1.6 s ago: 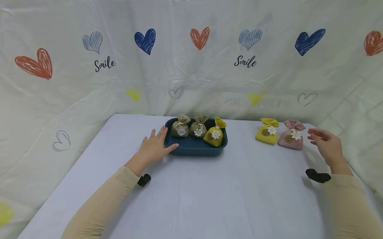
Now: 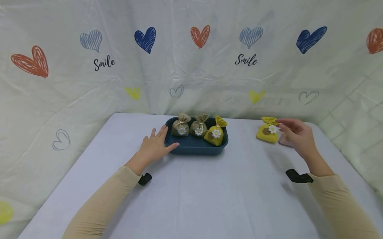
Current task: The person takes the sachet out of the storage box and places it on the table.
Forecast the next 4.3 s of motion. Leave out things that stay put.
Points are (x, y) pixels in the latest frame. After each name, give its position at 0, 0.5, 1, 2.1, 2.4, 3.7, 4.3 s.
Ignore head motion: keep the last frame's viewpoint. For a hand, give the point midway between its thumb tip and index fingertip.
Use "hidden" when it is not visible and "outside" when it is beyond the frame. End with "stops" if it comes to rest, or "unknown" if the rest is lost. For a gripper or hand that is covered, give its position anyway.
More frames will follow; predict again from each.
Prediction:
right hand: (285, 124) (264, 122) (245, 125) (230, 124) (230, 124) (224, 126) (223, 125)

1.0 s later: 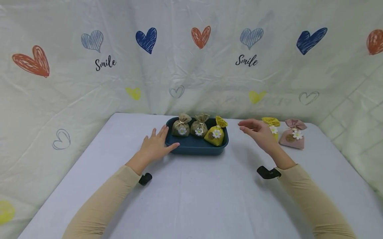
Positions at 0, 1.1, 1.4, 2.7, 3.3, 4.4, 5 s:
right hand: (245, 126) (231, 125) (230, 125) (225, 126) (223, 125) (224, 117) (227, 117)

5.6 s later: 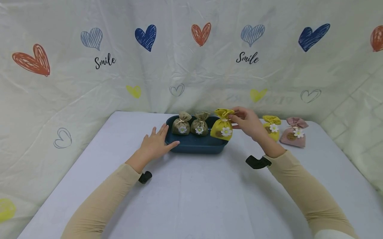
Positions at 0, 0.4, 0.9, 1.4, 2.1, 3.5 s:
yellow sachet with white flower: (222, 126) (229, 127) (236, 128) (245, 131) (263, 134) (293, 138)
right hand: (234, 115) (240, 115) (247, 116) (257, 118) (275, 123) (307, 127)

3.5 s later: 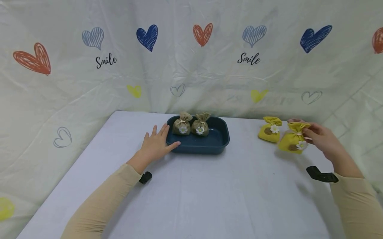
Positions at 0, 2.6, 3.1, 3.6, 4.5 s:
yellow sachet with white flower: (294, 139) hidden hidden (324, 141) (324, 141)

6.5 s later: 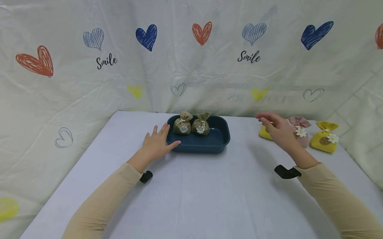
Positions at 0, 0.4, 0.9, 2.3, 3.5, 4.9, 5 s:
right hand: (264, 118) (247, 121) (229, 125) (212, 125) (209, 125) (209, 121) (209, 121)

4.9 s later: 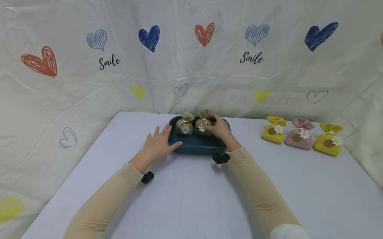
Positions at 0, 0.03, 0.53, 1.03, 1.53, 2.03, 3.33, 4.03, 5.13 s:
beige burlap sachet with white flower: (203, 124) (203, 124) (205, 122) (207, 122) (211, 124) (217, 127) (244, 131) (257, 136) (277, 146)
right hand: (211, 122) (211, 122) (212, 120) (215, 120) (221, 122) (227, 125) (255, 130) (270, 136) (288, 145)

